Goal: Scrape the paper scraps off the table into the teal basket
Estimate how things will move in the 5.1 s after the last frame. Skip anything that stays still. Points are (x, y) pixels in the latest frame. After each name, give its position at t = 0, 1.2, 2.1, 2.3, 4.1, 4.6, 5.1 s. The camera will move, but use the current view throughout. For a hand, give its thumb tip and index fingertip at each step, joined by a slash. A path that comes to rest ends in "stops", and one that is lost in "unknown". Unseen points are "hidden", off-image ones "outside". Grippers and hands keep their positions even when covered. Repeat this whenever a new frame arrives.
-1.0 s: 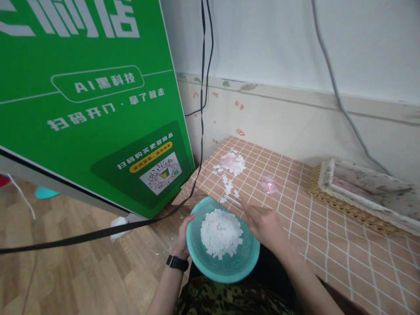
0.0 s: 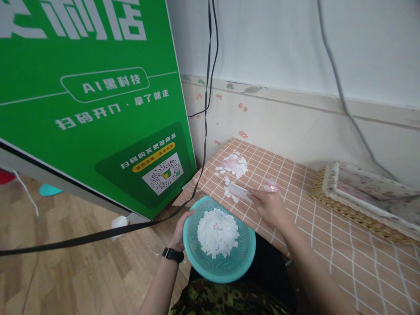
white scraper card: (240, 192) (245, 182) (256, 190) (252, 192) (235, 202) (238, 181) (233, 189)
right hand: (252, 196)/(246, 192) (257, 187)/(251, 181) (264, 195)/(261, 186) (258, 193)/(256, 185) (248, 204)/(239, 201) (249, 184)/(244, 178) (246, 193)/(237, 189)

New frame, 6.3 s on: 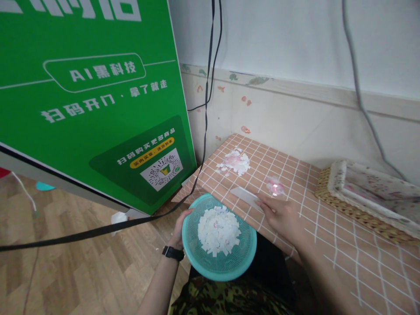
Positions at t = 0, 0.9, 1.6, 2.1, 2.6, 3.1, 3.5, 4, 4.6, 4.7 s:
teal plastic basket: (219, 238) (242, 263) (256, 279) (260, 272) (260, 271) (260, 271) hidden hidden hidden (261, 271)
white scraper card: (246, 197) (258, 174) (258, 177) (261, 173) (258, 172) (254, 175) (253, 170) stops
left hand: (193, 211)/(197, 212) (217, 228)/(219, 231) (225, 243)/(233, 253) (229, 237)/(235, 239) (225, 236)/(229, 234) (225, 236)/(229, 234) unknown
right hand: (261, 203)/(254, 196) (268, 174)/(262, 173) (268, 178)/(268, 177) (269, 173)/(268, 173) (268, 174)/(265, 173) (267, 174)/(260, 172) (267, 172)/(257, 166) stops

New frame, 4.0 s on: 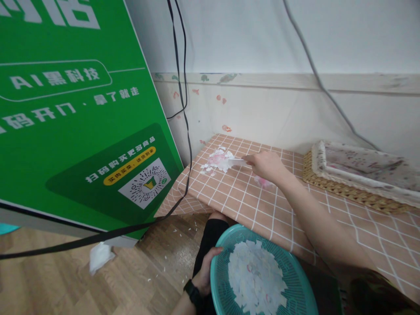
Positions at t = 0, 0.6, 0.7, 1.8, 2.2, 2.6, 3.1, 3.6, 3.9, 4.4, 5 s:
teal plastic basket: hidden hidden (262, 277) (262, 277) (259, 274) (249, 269) (244, 270) (235, 262) (237, 264) stops
white scraper card: (238, 163) (238, 165) (237, 164) (238, 167) (243, 170) (240, 170) (249, 174) (253, 166) (253, 177) (246, 177) (254, 186)
right hand: (252, 163)/(245, 161) (252, 162)/(243, 160) (251, 163)/(242, 160) (251, 165)/(242, 163) (255, 166)/(246, 165) (250, 168)/(242, 167) (256, 171)/(249, 171) (261, 162)/(255, 154) (262, 174)/(258, 164) (253, 175)/(249, 164) (261, 181)/(252, 170)

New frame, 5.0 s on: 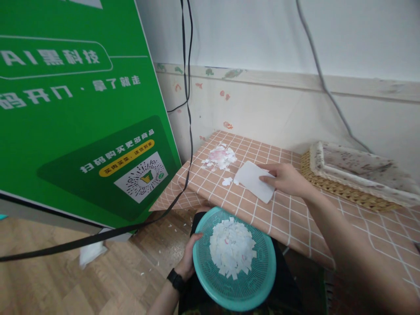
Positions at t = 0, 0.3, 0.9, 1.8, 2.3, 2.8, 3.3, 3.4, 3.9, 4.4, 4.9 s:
teal plastic basket: (234, 258) (235, 259) (234, 258) (234, 258) (234, 258) (220, 257) (214, 256) (214, 256) (215, 251) (223, 251) (224, 250)
white scraper card: (255, 181) (249, 176) (246, 171) (245, 175) (241, 176) (240, 183) (239, 185) (236, 190) (249, 171) (258, 177) (261, 181)
left hand: (202, 234)/(209, 237) (202, 233)/(210, 236) (202, 233)/(209, 238) (202, 233)/(209, 238) (202, 233)/(209, 238) (187, 231)/(193, 234) (182, 226)/(190, 229) (182, 224)/(190, 227) (182, 223)/(188, 226) (191, 232)/(198, 233) (191, 233)/(200, 230)
right hand: (262, 177)/(254, 166) (257, 174)/(251, 162) (254, 169)/(248, 159) (252, 172)/(245, 162) (249, 173)/(242, 163) (248, 179)/(239, 168) (246, 181)/(238, 170) (245, 184)/(235, 172) (257, 169)/(251, 158) (265, 170)/(259, 164) (269, 173)/(261, 166)

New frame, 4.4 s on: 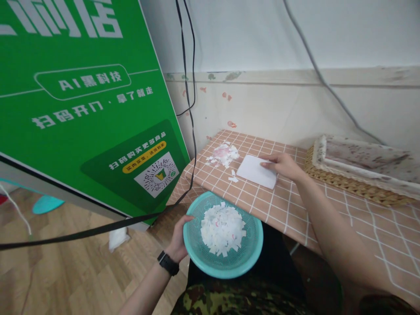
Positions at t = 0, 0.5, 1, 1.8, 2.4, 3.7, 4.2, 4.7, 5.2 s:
white scraper card: (257, 171) (260, 175) (255, 177) (255, 175) (253, 178) (243, 185) (253, 168) (245, 175) (246, 170)
right hand: (263, 164)/(258, 159) (266, 167)/(260, 160) (260, 170)/(255, 163) (261, 169)/(256, 161) (259, 173)/(253, 164) (250, 181)/(242, 172) (259, 161)/(259, 156) (250, 170)/(247, 164) (252, 164)/(251, 159)

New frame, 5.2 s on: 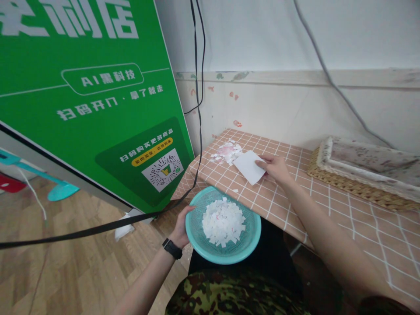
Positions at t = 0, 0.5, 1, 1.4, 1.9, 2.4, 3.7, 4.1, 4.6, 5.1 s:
teal plastic basket: (223, 226) (215, 220) (215, 220) (217, 221) (217, 224) (233, 234) (235, 243) stops
white scraper card: (250, 167) (244, 171) (237, 181) (236, 179) (249, 164) (272, 167) (258, 172) (250, 148) stops
left hand: (197, 208)/(204, 208) (191, 204)/(198, 204) (190, 204)/(198, 204) (191, 205)/(198, 205) (193, 208)/(201, 207) (208, 214)/(214, 215) (211, 225)/(216, 226) stops
right hand: (256, 161)/(255, 157) (251, 165)/(248, 161) (242, 174)/(238, 169) (241, 174)/(238, 168) (256, 160)/(256, 156) (276, 164)/(279, 160) (267, 167)/(264, 168) (256, 145)/(255, 146) (252, 144)/(251, 145) (255, 142)/(254, 142)

